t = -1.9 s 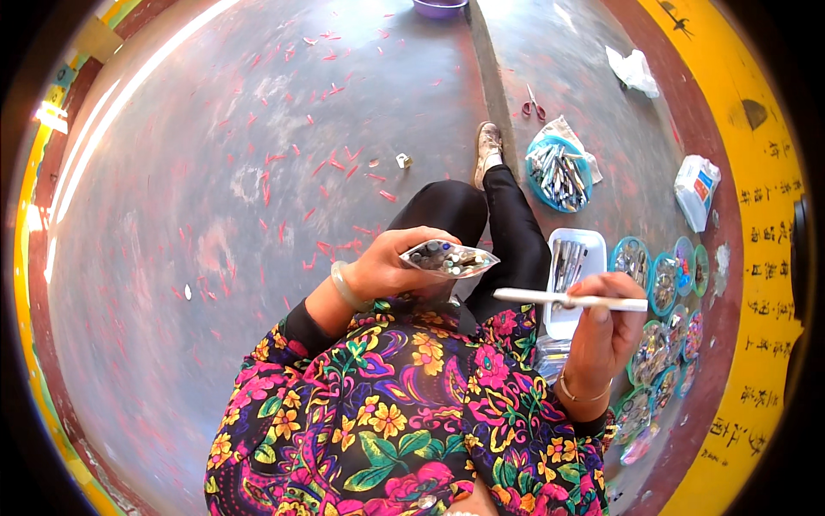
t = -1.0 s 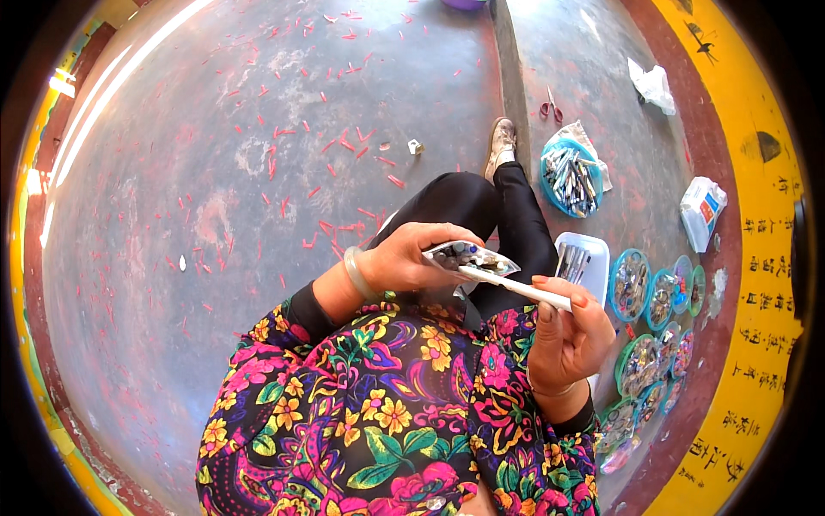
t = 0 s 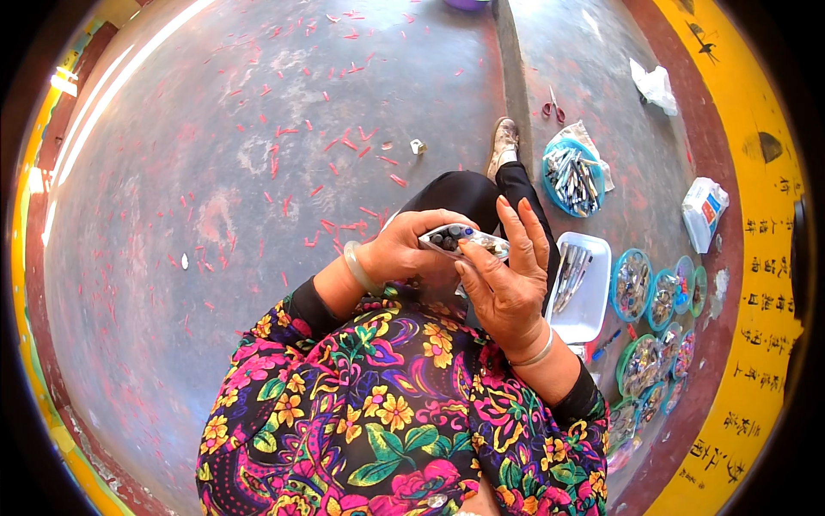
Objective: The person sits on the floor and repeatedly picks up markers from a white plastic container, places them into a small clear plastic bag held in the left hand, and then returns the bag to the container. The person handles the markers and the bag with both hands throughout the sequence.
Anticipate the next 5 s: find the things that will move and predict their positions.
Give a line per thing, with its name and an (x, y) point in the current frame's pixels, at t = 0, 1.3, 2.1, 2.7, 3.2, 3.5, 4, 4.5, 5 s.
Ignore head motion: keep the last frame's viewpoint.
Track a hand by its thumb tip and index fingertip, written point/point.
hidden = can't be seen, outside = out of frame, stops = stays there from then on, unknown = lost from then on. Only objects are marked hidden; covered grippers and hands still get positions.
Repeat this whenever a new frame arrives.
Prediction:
slim white pen: hidden hidden (568, 280) (579, 298) (582, 290) (574, 285) (581, 289) (529, 265) (481, 252)
right hand: (467, 261)/(474, 244) (568, 313)/(570, 309) (563, 296)/(565, 297) (584, 299)/(585, 286) (599, 289)/(593, 275) (597, 285)/(589, 271) (614, 286)/(629, 265) (569, 275)/(579, 252) (488, 256)/(497, 241)

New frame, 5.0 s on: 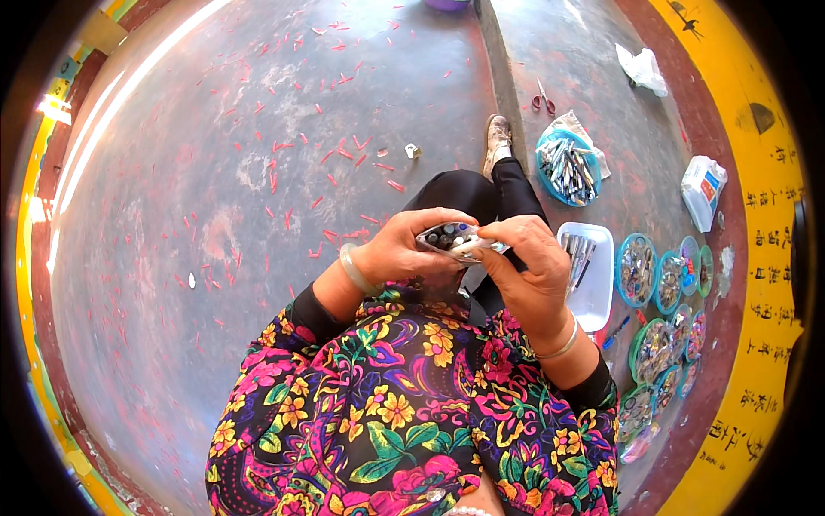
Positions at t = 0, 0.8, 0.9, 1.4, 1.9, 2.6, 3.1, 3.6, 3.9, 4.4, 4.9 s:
cream white pen: hidden hidden hidden hidden hidden (558, 286) (570, 299) (603, 290) (597, 290) (581, 303) (527, 314)
right hand: (482, 249)/(488, 233) (471, 252)/(471, 240) (468, 256)/(468, 243) (481, 258)/(477, 240) (595, 277)/(597, 270) (551, 300)/(554, 304) (569, 309)/(569, 308) (620, 310)/(623, 305) (627, 295)/(629, 281) (608, 286)/(610, 272) (528, 327)/(524, 311)

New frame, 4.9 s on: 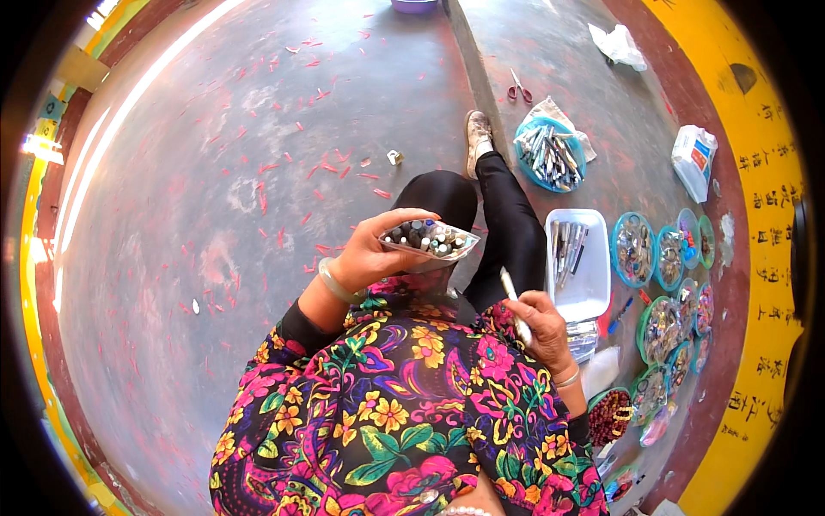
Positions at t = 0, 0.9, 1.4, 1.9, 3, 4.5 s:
cream white pen: (516, 307) (474, 247) (441, 240) hidden hidden hidden
right hand: (518, 320)/(511, 304) (497, 254)/(521, 229) (453, 243)/(459, 223) (450, 252)/(445, 239) (583, 245)/(584, 238) (611, 277)/(610, 274)

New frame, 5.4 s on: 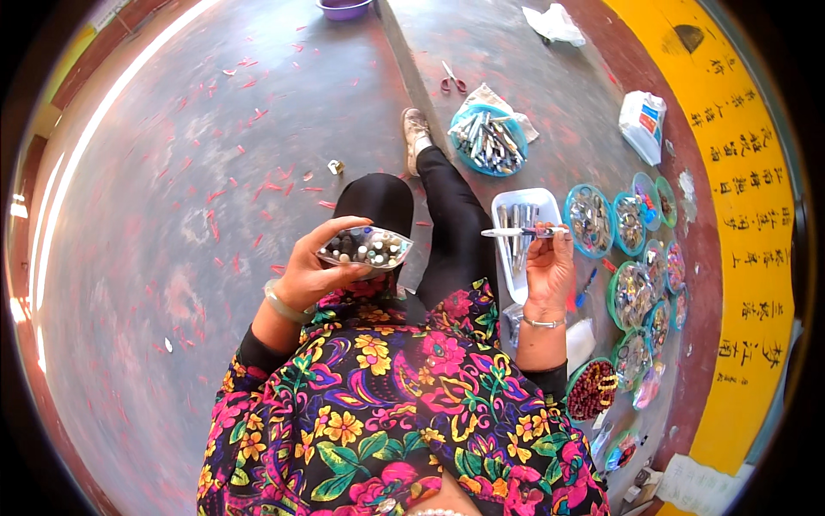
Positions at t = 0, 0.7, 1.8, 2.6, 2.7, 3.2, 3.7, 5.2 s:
white pen with purple pattern: (523, 232) (410, 243) (361, 249) hidden hidden hidden hidden hidden
white pen with black end: hidden hidden hidden hidden hidden hidden (513, 237) (543, 240)
left hand: (364, 271)/(367, 223) (369, 276)/(373, 222) (368, 270)/(370, 218) (360, 262)/(354, 215) (355, 266)/(348, 218) (357, 269)/(351, 221) (363, 267)/(354, 220) (368, 266)/(368, 219)
right hand: (561, 235)/(563, 228) (456, 235)/(457, 213) (375, 250)/(369, 237) (423, 230)/(422, 205) (497, 201)/(504, 182) (514, 256)/(513, 253) (507, 244)/(510, 245) (553, 234)/(544, 224)

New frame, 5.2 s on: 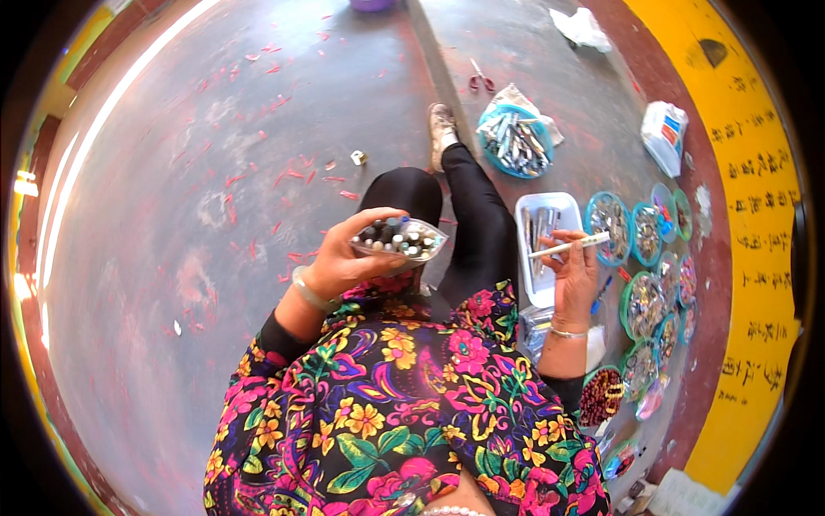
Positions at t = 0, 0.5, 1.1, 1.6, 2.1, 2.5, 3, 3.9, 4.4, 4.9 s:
white pen with black end: (569, 245) (537, 248) (456, 255) (471, 238) (459, 246) (436, 253) (419, 249) (406, 252) hidden hidden
right hand: (579, 240)/(570, 229) (587, 243)/(586, 208) (476, 257)/(479, 228) (502, 233)/(506, 200) (478, 241)/(482, 210) (440, 255)/(442, 228) (427, 255)/(431, 236) (427, 263)/(417, 243) (429, 273)/(430, 260) (423, 274)/(426, 265)

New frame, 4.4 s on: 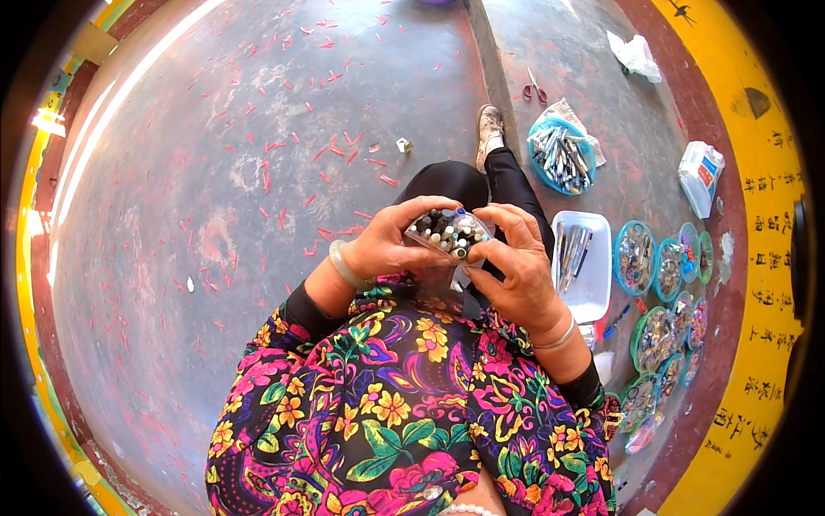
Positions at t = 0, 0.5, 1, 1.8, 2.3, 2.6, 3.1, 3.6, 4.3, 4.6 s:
clear plastic bag of pens: (449, 235) (447, 236) (432, 235) (434, 222) (445, 225) (452, 224) (459, 230) (458, 236) (459, 239) hidden
black pen: (581, 258) (581, 258) (581, 258) (581, 258) (581, 258) (581, 258) (581, 258) (581, 258) (587, 260) (612, 262)
left hand: (444, 261)/(458, 204) (443, 267)/(455, 205) (436, 266)/(448, 200) (425, 267)/(436, 191) (432, 264)/(436, 240) (437, 260)/(436, 247) (434, 268)/(437, 262) (429, 270)/(442, 264) (432, 273)/(442, 268) unknown
right hand: (474, 269)/(479, 256) (469, 268)/(475, 260) (462, 262)/(464, 255) (460, 267)/(458, 260) (463, 265)/(462, 259) (458, 275)/(458, 267) (553, 223)/(555, 220) (570, 280)/(577, 280) (574, 272)/(573, 275) (588, 277)/(586, 273)

